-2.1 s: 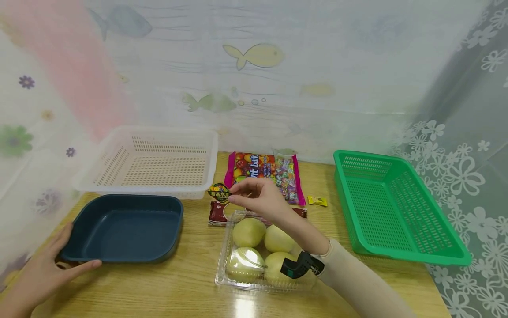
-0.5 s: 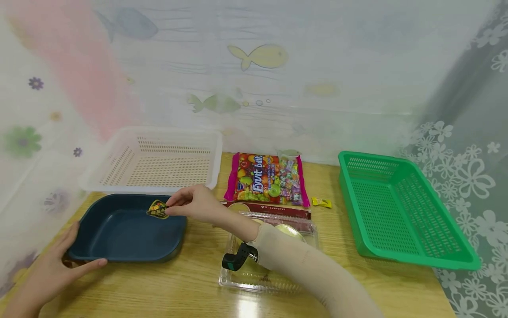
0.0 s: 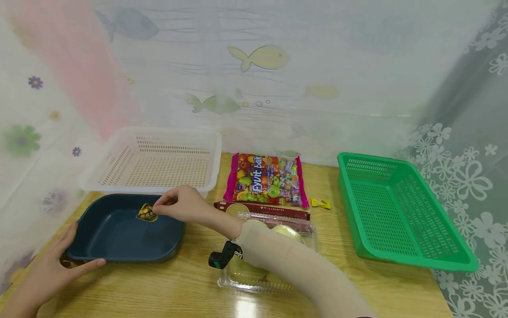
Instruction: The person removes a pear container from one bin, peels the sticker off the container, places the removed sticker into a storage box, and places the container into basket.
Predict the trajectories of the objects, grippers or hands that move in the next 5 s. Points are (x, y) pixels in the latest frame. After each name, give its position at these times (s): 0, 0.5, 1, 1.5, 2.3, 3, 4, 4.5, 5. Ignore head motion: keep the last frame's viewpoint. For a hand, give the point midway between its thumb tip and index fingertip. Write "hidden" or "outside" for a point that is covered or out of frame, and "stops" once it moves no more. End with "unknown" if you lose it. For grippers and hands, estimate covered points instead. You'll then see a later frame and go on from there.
black and gold fruit sticker: (147, 213) (142, 215) (141, 219) (133, 214) (149, 231) stops
right hand: (152, 211) (148, 212) (147, 217) (140, 218) (140, 221) (149, 218) (184, 224) (213, 223) (236, 216)

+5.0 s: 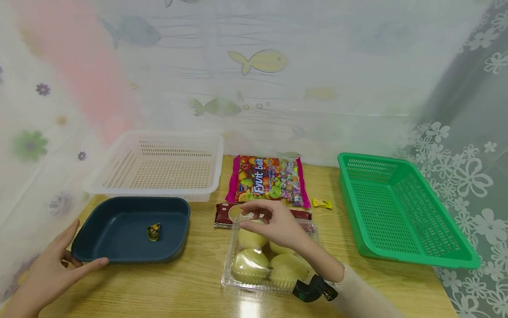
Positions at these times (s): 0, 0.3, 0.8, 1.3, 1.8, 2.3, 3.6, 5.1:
left hand: (89, 236) (84, 234) (96, 229) (135, 226) (170, 229) (196, 233) (238, 257) (237, 259)
right hand: (238, 216) (256, 216) (278, 220) (297, 226) (309, 233) (314, 243) (307, 261) (306, 261)

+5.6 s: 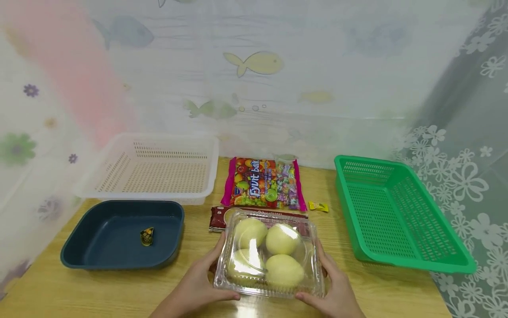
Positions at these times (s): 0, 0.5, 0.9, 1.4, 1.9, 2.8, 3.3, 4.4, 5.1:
clear plastic container of pears: (268, 253) (268, 244) (274, 231) (275, 214) (275, 206) (259, 192) (234, 188) (191, 174) (170, 161)
left hand: (231, 260) (230, 249) (233, 238) (232, 220) (233, 210) (215, 198) (194, 192) (152, 182) (129, 166)
right hand: (302, 264) (306, 252) (313, 242) (318, 224) (321, 216) (302, 204) (275, 197) (228, 177) (207, 163)

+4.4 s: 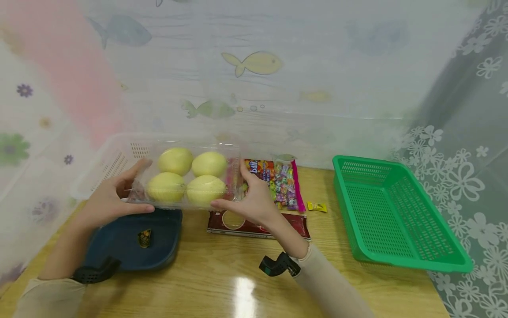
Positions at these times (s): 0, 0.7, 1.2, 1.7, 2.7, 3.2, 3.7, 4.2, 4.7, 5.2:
clear plastic container of pears: (189, 175) (168, 161) (161, 153) (160, 148) (158, 164) (159, 169) stops
left hand: (149, 182) (126, 167) (122, 156) (123, 151) (126, 166) (128, 171) (128, 170) (124, 164) (126, 161) (137, 172)
right hand: (226, 178) (206, 164) (196, 150) (192, 147) (182, 163) (183, 169) (182, 168) (180, 168) (172, 174) (187, 182)

